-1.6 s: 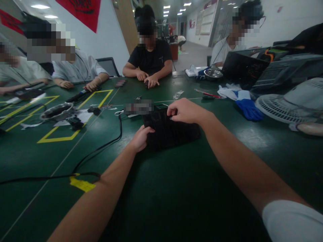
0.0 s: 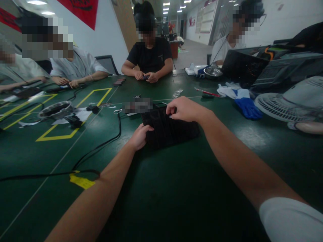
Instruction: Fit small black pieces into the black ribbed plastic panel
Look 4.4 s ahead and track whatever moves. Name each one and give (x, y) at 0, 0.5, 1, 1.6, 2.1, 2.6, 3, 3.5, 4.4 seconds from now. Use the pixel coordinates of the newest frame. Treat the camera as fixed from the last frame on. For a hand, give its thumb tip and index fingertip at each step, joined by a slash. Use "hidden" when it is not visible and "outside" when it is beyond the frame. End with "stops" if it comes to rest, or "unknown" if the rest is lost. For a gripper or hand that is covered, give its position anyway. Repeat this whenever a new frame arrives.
right hand: (172, 117)/(167, 117) (169, 117)/(167, 116) (169, 114)/(166, 115) (172, 110)/(165, 111) (176, 113)/(168, 114) (173, 116)/(170, 119) stops

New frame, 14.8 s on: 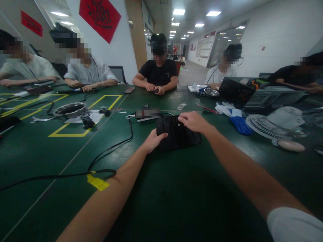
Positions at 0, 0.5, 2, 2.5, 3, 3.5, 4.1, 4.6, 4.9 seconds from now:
right hand: (180, 118)/(181, 123) (209, 136)/(205, 132) (180, 123)/(177, 123) (181, 125)/(179, 124) (178, 124)/(180, 123) (180, 122)/(179, 124) (181, 124)/(179, 123) stops

